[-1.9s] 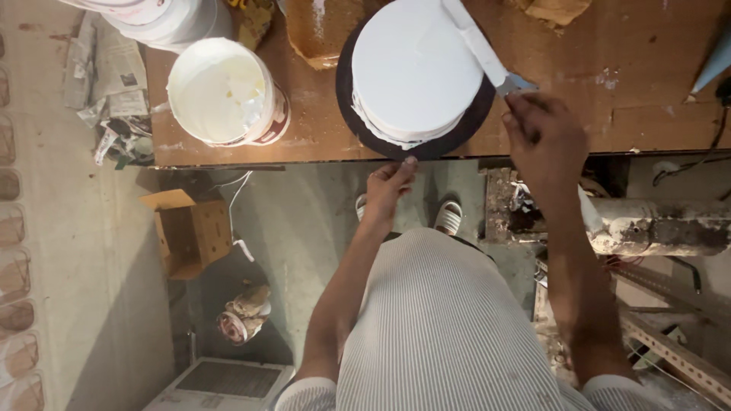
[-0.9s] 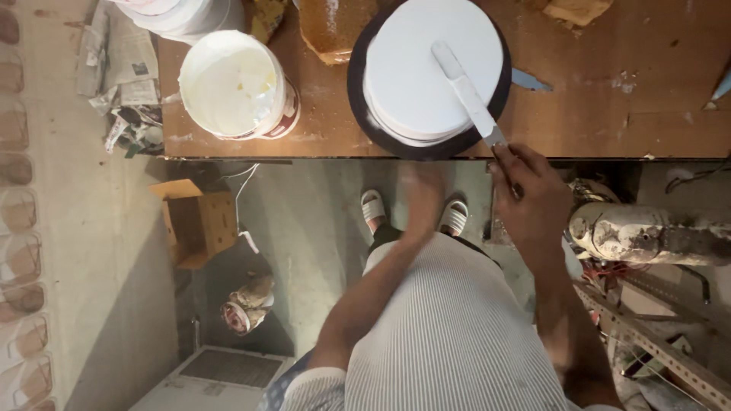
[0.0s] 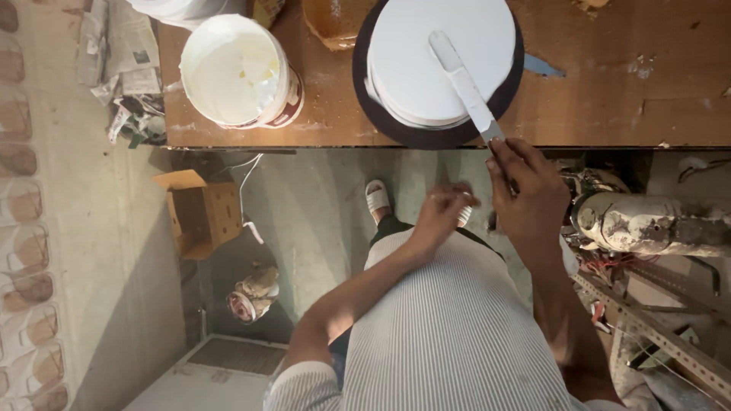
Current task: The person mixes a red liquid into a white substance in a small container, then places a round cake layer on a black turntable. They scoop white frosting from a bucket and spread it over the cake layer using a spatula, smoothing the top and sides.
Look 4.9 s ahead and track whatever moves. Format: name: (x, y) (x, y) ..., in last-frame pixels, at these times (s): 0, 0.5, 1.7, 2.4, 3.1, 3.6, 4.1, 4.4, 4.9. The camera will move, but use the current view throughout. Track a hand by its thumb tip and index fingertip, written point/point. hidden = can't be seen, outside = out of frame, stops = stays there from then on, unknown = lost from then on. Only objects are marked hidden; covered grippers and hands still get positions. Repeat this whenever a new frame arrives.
long metal icing spatula: (496, 137) (494, 137) (348, 146) (325, 161) (329, 159) (574, 72) (565, 32) (484, 81) (491, 100)
round white frosted cake: (441, 55) (444, 55) (433, 46) (433, 46) (433, 46) (436, 30) (397, 50) (397, 50) (398, 68)
black cake turntable: (437, 69) (438, 67) (429, 62) (429, 62) (429, 62) (430, 47) (399, 64) (399, 64) (397, 77)
left hand: (451, 187)/(461, 190) (462, 193)/(467, 190) (396, 194)/(408, 197) (320, 221)/(331, 217) (347, 191)/(357, 188) (500, 91)/(499, 95) (294, 107)/(294, 100) (344, 133)/(331, 116) (390, 146)/(368, 119)
right hand: (490, 163)/(496, 143) (491, 162)/(497, 142) (358, 164)/(344, 145) (338, 180)/(317, 160) (327, 160)/(338, 166) (551, 109)/(582, 76) (591, 66)/(578, 48) (503, 86)/(498, 82) (497, 93)/(484, 97)

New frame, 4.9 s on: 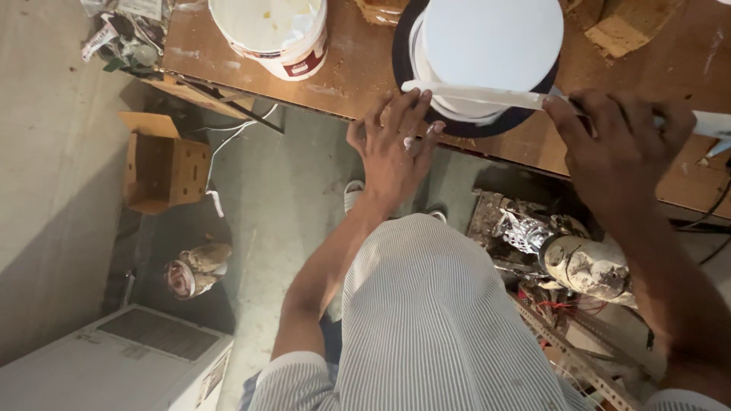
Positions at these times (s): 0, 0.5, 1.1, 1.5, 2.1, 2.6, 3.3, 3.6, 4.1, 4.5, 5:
long metal icing spatula: (562, 105) (563, 107) (564, 99) (555, 91) (538, 87) (537, 87) (368, 77) (289, 67) (424, 135) (544, 177) (490, 192)
round white frosted cake: (487, 48) (485, 47) (485, 48) (477, 45) (463, 47) (462, 48) (432, 41) (432, 41) (440, 34) (462, 30) (486, 24)
black cake turntable: (474, 59) (474, 59) (473, 58) (465, 58) (453, 58) (451, 59) (424, 59) (424, 59) (431, 54) (459, 49) (474, 44)
left hand: (434, 130)/(425, 95) (432, 129)/(423, 100) (432, 131)/(422, 104) (435, 138)/(424, 108) (435, 139)/(423, 109) (437, 140)/(425, 113) (288, 112)/(232, 75) (258, 98)/(223, 49) (353, 82)/(354, 73) (382, 6)/(392, 13) (494, 176)/(486, 175)
right hand: (571, 100)/(557, 100) (562, 103)/(554, 102) (554, 102)/(544, 93) (549, 94)/(546, 81) (551, 100)/(530, 71) (550, 94)/(529, 71) (382, 100)/(361, 67) (302, 90)/(274, 56) (432, 182)/(431, 154) (527, 216)/(543, 195) (491, 226)/(495, 208)

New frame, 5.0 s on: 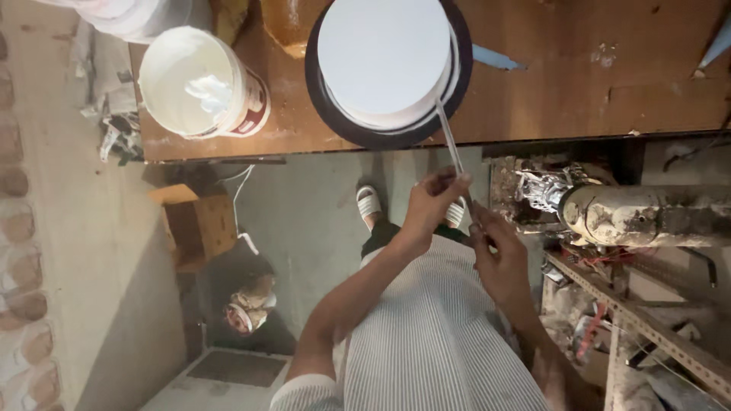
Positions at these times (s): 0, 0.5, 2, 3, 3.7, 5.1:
long metal icing spatula: (465, 192) (466, 194) (297, 135) (327, 113) (349, 111) (370, 106)
round white frosted cake: (385, 55) (385, 55) (385, 55) (354, 75) (360, 78) (352, 85)
black cake turntable: (388, 69) (388, 69) (388, 69) (367, 79) (372, 82) (361, 87)
left hand: (463, 177)/(460, 173) (466, 184)/(461, 175) (261, 156)/(260, 147) (405, 157)/(367, 129) (420, 157)/(392, 127) (422, 161)/(398, 128)
right hand: (475, 226)/(475, 205) (474, 228)/(473, 207) (323, 154)/(303, 132) (370, 87)/(334, 86) (397, 91)/(358, 87) (423, 88)/(373, 83)

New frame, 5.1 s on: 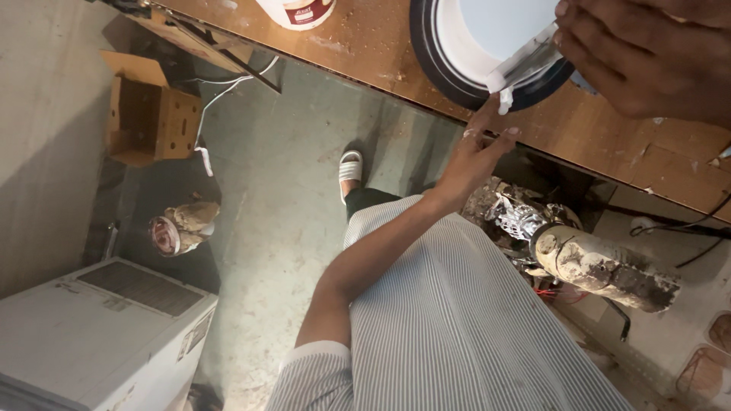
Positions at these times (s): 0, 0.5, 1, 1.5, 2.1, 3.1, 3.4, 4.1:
long metal icing spatula: (565, 37) (529, 13) (351, 57) (329, 60) outside stops
round white frosted cake: (503, 21) (516, 10) (516, 10) (516, 10) (498, 48) (437, 44) stops
black cake turntable: (493, 32) (496, 31) (496, 31) (496, 31) (485, 61) (439, 51) stops
left hand: (514, 134)/(494, 94) (382, 114)/(323, 93) (307, 56)/(279, 5) (330, 82)/(314, 53) outside (568, 204)/(563, 200) (425, 184)/(419, 178) (286, 136)/(282, 126)
right hand: (603, 50)/(559, 20) (540, 57)/(517, 12) (364, 84)/(348, 48) (330, 67)/(322, 61) (500, 181)/(491, 164) outside outside outside

